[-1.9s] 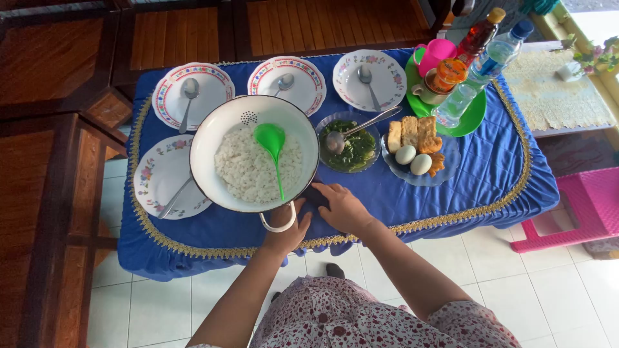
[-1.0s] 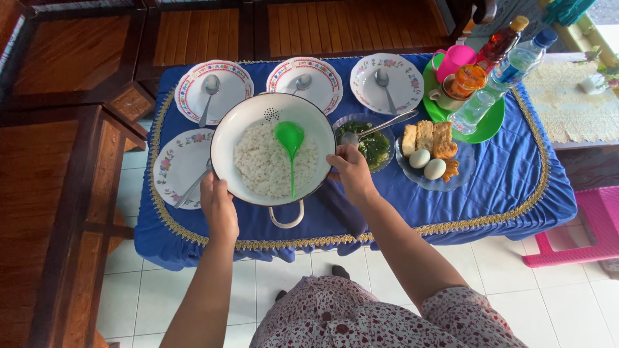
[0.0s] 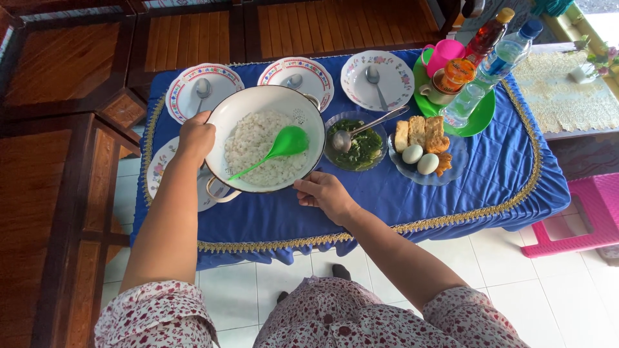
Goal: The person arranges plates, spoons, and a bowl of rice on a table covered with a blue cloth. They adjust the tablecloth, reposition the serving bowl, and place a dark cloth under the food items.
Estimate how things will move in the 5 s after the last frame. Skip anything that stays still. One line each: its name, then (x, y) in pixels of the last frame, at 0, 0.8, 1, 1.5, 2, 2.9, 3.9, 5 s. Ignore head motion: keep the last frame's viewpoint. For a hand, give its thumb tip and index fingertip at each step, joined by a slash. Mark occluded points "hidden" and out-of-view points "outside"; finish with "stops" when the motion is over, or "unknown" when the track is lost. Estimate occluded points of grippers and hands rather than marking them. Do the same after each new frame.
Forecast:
green plastic rice spoon: (283, 146) (282, 146) (282, 147) (282, 150) (299, 130) (255, 118) (261, 122) (275, 131)
dark folded cloth: (332, 218) (332, 218) (332, 218) (332, 218) (332, 218) (332, 218) (314, 186) (339, 206)
left hand: (211, 130)/(214, 116) (268, 164)/(267, 148) (256, 154)/(256, 142) (225, 132)/(214, 116) (224, 125)/(214, 114) (226, 117)/(210, 111) (338, 217)/(342, 197) (321, 208)/(319, 181)
right hand: (292, 183)/(296, 188) (315, 187)/(313, 189) (284, 179)/(278, 169) (244, 176)/(246, 173) (311, 146)/(310, 145) (297, 101)/(295, 108) (332, 214)/(325, 204) (325, 106)/(319, 102)

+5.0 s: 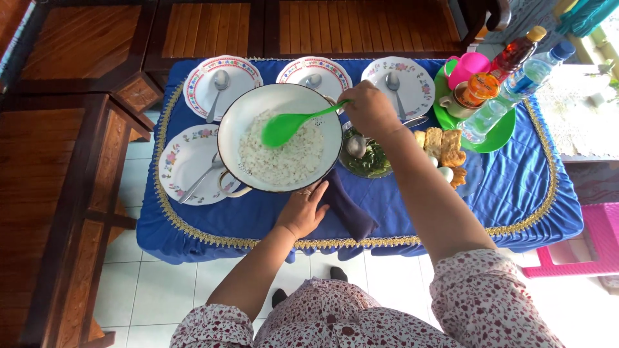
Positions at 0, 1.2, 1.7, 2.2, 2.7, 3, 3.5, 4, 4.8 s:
dark folded cloth: (348, 207) (335, 187) (344, 185) (373, 194) (396, 187) (378, 194) (379, 192) (377, 192) (383, 191)
left hand: (329, 207)/(330, 180) (331, 204)/(321, 169) (330, 206)/(324, 173) (340, 205)/(338, 179) (360, 204)/(353, 179) stops
right hand: (344, 104)/(338, 100) (344, 206)/(329, 187) (360, 208)/(346, 188) (387, 213)/(378, 196) (404, 210)/(397, 193) (392, 214)/(382, 198) (391, 211)/(382, 195) (390, 212)/(382, 195) (391, 207)/(388, 194)

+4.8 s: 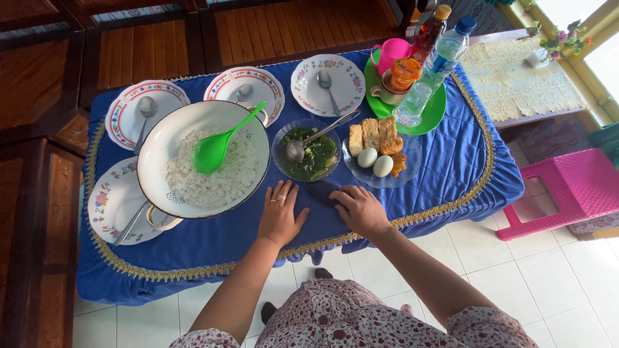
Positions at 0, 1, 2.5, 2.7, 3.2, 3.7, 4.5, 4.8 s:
dark folded cloth: (326, 192) (309, 198) (281, 202) (252, 225) (231, 222) (227, 217) (168, 257) (172, 260)
left hand: (308, 208)/(298, 186) (305, 212)/(295, 187) (246, 231)/(238, 215) (237, 234)/(228, 215) (217, 241)/(207, 222) (210, 244)/(200, 225) (174, 258)/(151, 244) (172, 249)/(150, 251)
right hand: (337, 207)/(331, 194) (319, 218)/(312, 205) (289, 220)/(281, 202) (270, 247)/(258, 232) (250, 240)/(239, 225) (245, 233)/(235, 218) (174, 264)/(155, 255) (179, 255)/(159, 244)

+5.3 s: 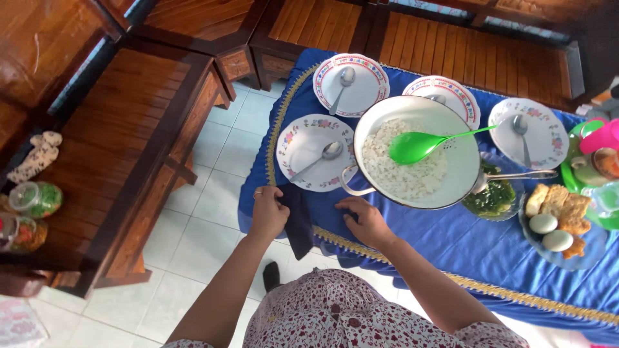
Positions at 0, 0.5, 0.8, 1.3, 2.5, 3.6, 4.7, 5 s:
dark folded cloth: (297, 220) (265, 200) (273, 204) (261, 187) (296, 105) (297, 68) (292, 105) (309, 115)
left hand: (281, 208)/(279, 195) (256, 185)/(253, 170) (272, 190)/(264, 180) (262, 176)/(255, 161) (297, 101)/(297, 90) (290, 75)/(290, 63) (285, 108)/(284, 96) (302, 119)/(306, 106)

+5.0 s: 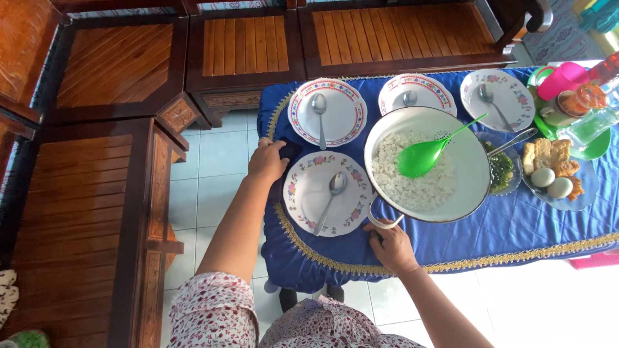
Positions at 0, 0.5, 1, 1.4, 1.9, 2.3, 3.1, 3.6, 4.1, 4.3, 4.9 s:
dark folded cloth: (289, 153) (287, 154) (260, 190) (280, 226) (264, 267) (293, 281) (423, 233) (445, 224) (452, 215) (495, 211) (484, 213)
left hand: (285, 160)/(282, 145) (284, 161)/(283, 147) (258, 170)/(240, 149) (286, 210)/(261, 202) (269, 217)/(268, 212) (272, 230)/(270, 226) (354, 261)/(353, 248) (426, 245)/(431, 219) (437, 251)/(441, 221) (436, 252)/(440, 221) (431, 252)/(435, 223)
right hand: (375, 235)/(366, 230) (375, 236)/(367, 230) (357, 251)/(347, 245) (279, 258)/(282, 219) (291, 288)/(270, 278) (330, 290)/(304, 283) (436, 250)/(429, 228) (456, 234)/(449, 214) (455, 232)/(448, 213) (501, 233)/(500, 212) (486, 237)/(488, 216)

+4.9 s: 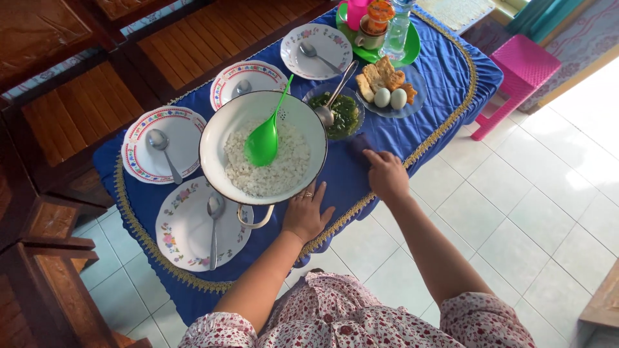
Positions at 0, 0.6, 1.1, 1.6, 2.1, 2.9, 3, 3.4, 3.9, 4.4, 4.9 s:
dark folded cloth: (361, 149) (370, 147) (379, 135) (389, 127) (409, 123) (450, 87) (447, 85) (450, 83) (445, 77) (448, 63) (438, 59)
left hand: (335, 208)/(326, 181) (335, 207)/(327, 181) (345, 181)/(330, 166) (372, 156)/(361, 136) (399, 144)/(388, 125) (405, 150)/(400, 130) (411, 149)/(410, 130) (420, 149)/(419, 131) (443, 123)/(442, 111) (448, 96)/(434, 77) (450, 93)/(436, 78)
right hand: (373, 168)/(365, 150) (379, 167)/(373, 150) (393, 154)/(381, 140) (409, 139)/(394, 131) (431, 132)/(415, 123) (458, 104)/(452, 89) (452, 103)/(447, 88) (457, 102)/(454, 85) (457, 96)/(450, 79) (462, 81)/(453, 67) (448, 77)/(442, 62)

